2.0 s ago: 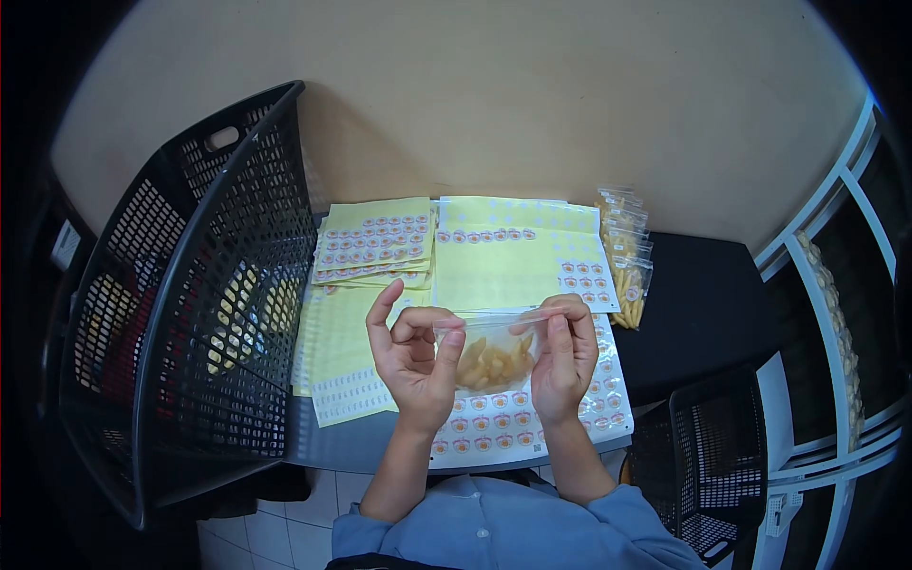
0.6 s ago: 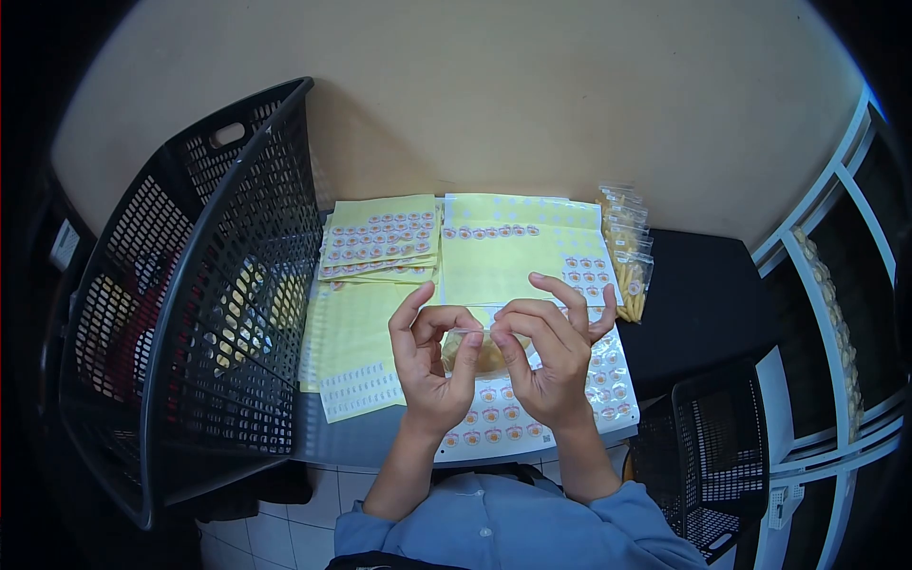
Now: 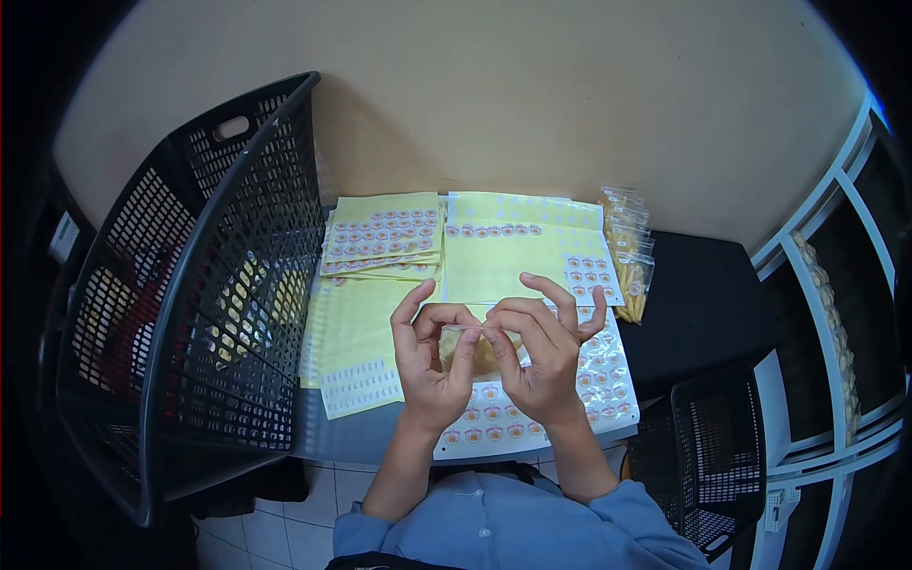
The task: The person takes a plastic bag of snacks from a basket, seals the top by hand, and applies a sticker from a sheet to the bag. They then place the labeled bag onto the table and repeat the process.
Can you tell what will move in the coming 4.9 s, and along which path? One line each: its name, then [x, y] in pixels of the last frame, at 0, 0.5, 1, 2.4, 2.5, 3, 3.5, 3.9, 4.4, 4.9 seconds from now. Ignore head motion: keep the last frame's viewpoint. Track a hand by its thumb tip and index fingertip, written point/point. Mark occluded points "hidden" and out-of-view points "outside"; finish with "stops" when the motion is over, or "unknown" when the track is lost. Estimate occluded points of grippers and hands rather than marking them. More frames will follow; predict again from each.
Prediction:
clear zip bag of yellow snack sticks: [475, 349] [474, 346] [418, 360] [344, 397] [345, 388] [423, 361] [462, 357] [464, 358] [479, 361] [496, 368]
small white date label: hidden hidden hidden [376, 340] [392, 335] [452, 324] [478, 332] [471, 330] [483, 331] [493, 335]
left hand: [478, 331]/[425, 279] [466, 328]/[420, 281] [430, 371]/[398, 325] [316, 390]/[338, 370] [319, 390]/[338, 369] [425, 377]/[404, 338] [471, 380]/[462, 329] [474, 382]/[469, 328] [483, 387]/[476, 330] [495, 392]/[486, 332]
right hand: [491, 327]/[492, 331] [496, 326]/[495, 324] [442, 338]/[444, 336] [386, 357]/[387, 351] [398, 342]/[399, 337] [464, 327]/[458, 318] [482, 335]/[483, 300] [477, 334]/[484, 297] [490, 333]/[507, 290] [500, 337]/[525, 292]

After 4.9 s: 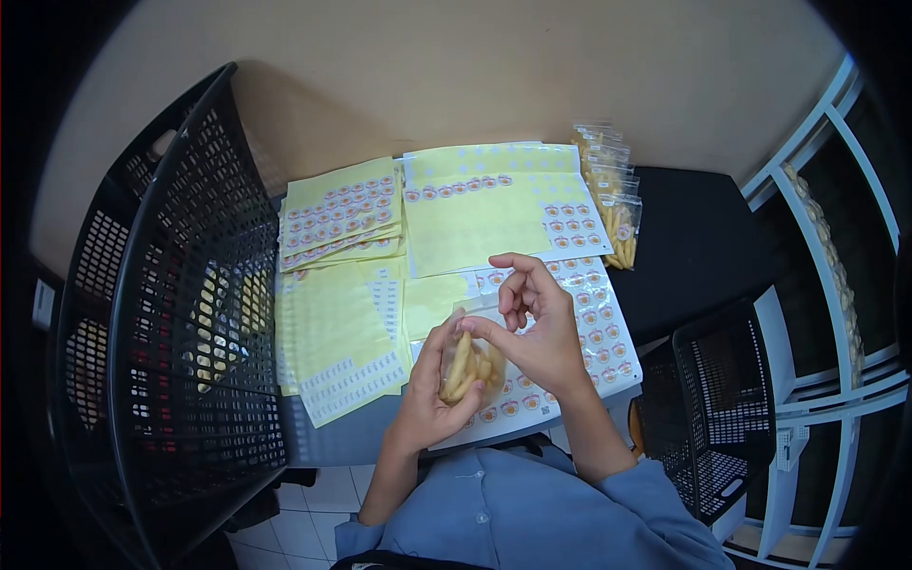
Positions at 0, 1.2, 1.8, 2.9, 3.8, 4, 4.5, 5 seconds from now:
clear zip bag of yellow snack sticks: [472, 359] [372, 334] [376, 333] [392, 308] [424, 324] [428, 325] [431, 311] [479, 291]
round pink and orange logo sticker: [506, 180] [504, 179] [501, 183] [468, 171] [423, 312] [424, 312] [430, 308] [483, 302]
small white date label: [462, 322] [337, 312] [341, 309] [345, 273] hidden hidden [374, 263] [423, 253]
left hand: [476, 382]/[455, 317] [354, 344]/[341, 317] [358, 342]/[344, 316] [379, 320]/[355, 289] [402, 314]/[386, 283] [408, 315]/[390, 281] [422, 313]/[388, 272] [476, 316]/[437, 256]
right hand: [470, 324]/[493, 265] [508, 180]/[503, 176] [511, 180]/[509, 180] [471, 172]/[473, 170] [428, 298]/[397, 294] [429, 305]/[411, 295] [451, 312]/[431, 297] [500, 303]/[471, 281]

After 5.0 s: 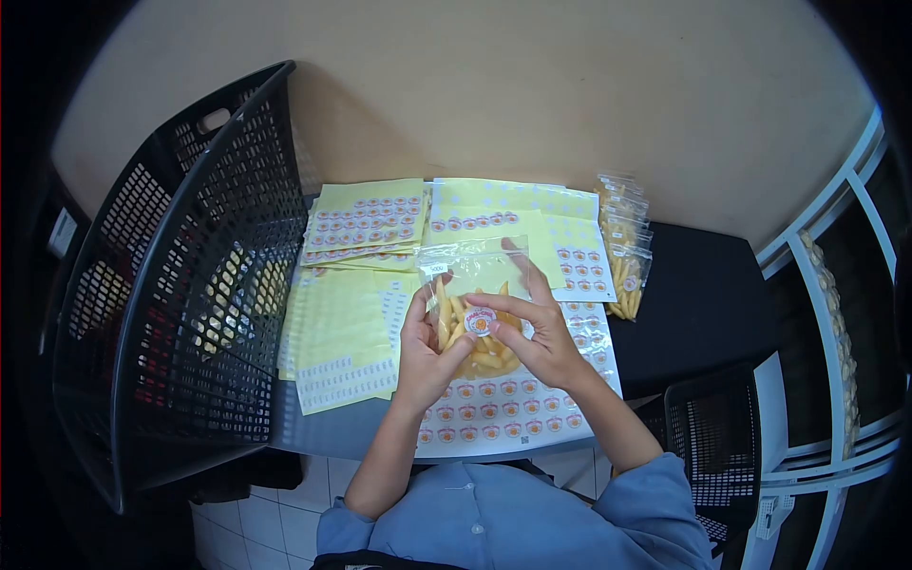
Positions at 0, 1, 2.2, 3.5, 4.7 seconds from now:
clear zip bag of yellow snack sticks: [477, 311] [668, 288] [634, 293] hidden hidden
clear zip bag of yellow snack sticks: hidden hidden hidden [190, 340] [213, 334]
round pink and orange logo sticker: [480, 322] [650, 305] [626, 301] hidden hidden
small white date label: [433, 268] [655, 257] [621, 267] hidden hidden
left hand: [471, 333]/[446, 273] [526, 320]/[487, 276] unknown
right hand: [495, 325]/[472, 300] [641, 326]/[655, 302] [629, 325]/[649, 304] [373, 182]/[361, 126] [237, 336]/[238, 297]

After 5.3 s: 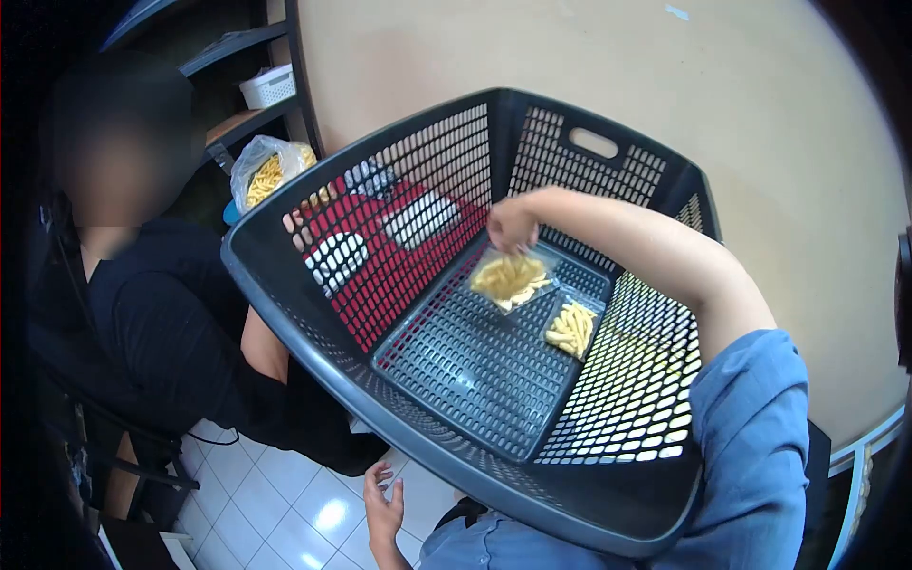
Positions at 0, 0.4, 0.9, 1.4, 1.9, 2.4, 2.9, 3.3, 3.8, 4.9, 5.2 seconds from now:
clear zip bag of yellow snack sticks: [509, 274] [669, 85] [777, 420] [749, 428] [746, 426] [755, 431] [762, 442] stops
left hand: [399, 484]/[384, 467] [489, 516]/[488, 494] [703, 471]/[703, 437] [741, 441]/[738, 413] [737, 418]/[735, 399] [752, 419]/[755, 395] [761, 434]/[763, 403] [761, 434]/[760, 411] [758, 432]/[756, 401] [758, 431]/[752, 392] [757, 429]/[749, 388]
right hand: [511, 251]/[508, 252] [642, 39]/[624, 23] [773, 400]/[772, 389] [779, 406]/[784, 385] [758, 414]/[757, 408] [757, 422]/[760, 416] [763, 435]/[766, 430] [764, 436]/[766, 432] [765, 432]/[767, 428] [777, 431]/[776, 427] [772, 429]/[770, 425]

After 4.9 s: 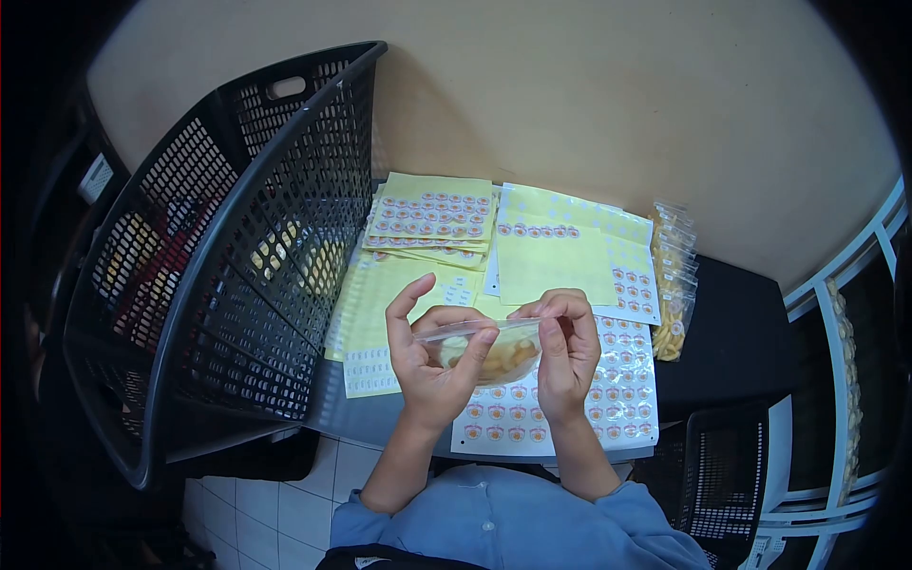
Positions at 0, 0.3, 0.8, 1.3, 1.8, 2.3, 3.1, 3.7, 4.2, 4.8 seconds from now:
clear zip bag of yellow snack sticks: [492, 352] [494, 346] [500, 342] [508, 338] [490, 339] [466, 348] [436, 354] [381, 391] [361, 431] [369, 430]
left hand: [494, 331]/[430, 276] [496, 327]/[433, 271] [486, 322]/[427, 262] [469, 324]/[431, 251] [454, 326]/[404, 274] [454, 337]/[397, 271] [430, 340]/[374, 273] [336, 360]/[340, 361] [346, 365]/[353, 371] [347, 364]/[354, 368]
right hand: [545, 321]/[541, 315] [532, 320]/[530, 314] [529, 314]/[530, 315] [540, 304]/[539, 306] [512, 328]/[522, 303] [477, 335]/[481, 338] [447, 336]/[447, 336] [397, 336]/[394, 332] [401, 358]/[399, 326] [402, 357]/[404, 342]

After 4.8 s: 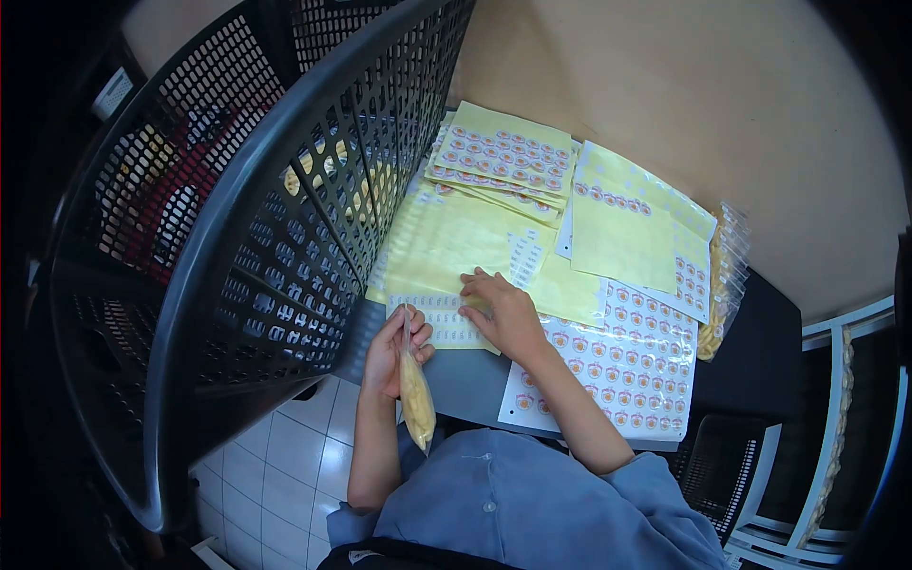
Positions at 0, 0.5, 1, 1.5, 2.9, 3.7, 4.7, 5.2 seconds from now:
clear zip bag of yellow snack sticks: [416, 392] [453, 383] [551, 332] [575, 331] [566, 328] [540, 306] [489, 313] [494, 317]
small white date label: hidden [533, 262] [586, 307] [567, 302] [542, 309] hidden hidden hidden
left hand: [400, 311]/[408, 317] [417, 315]/[426, 318] [518, 284]/[521, 292] [545, 296]/[555, 298] [536, 314]/[538, 307] [497, 264]/[499, 266] [460, 254]/[473, 256] [464, 254]/[478, 259]
right hand: [464, 310]/[469, 294] [539, 273]/[545, 271] [604, 311]/[607, 293] [583, 313]/[601, 273] [564, 319]/[588, 278] [608, 283]/[615, 247] [653, 215]/[653, 211] [653, 224]/[654, 217]

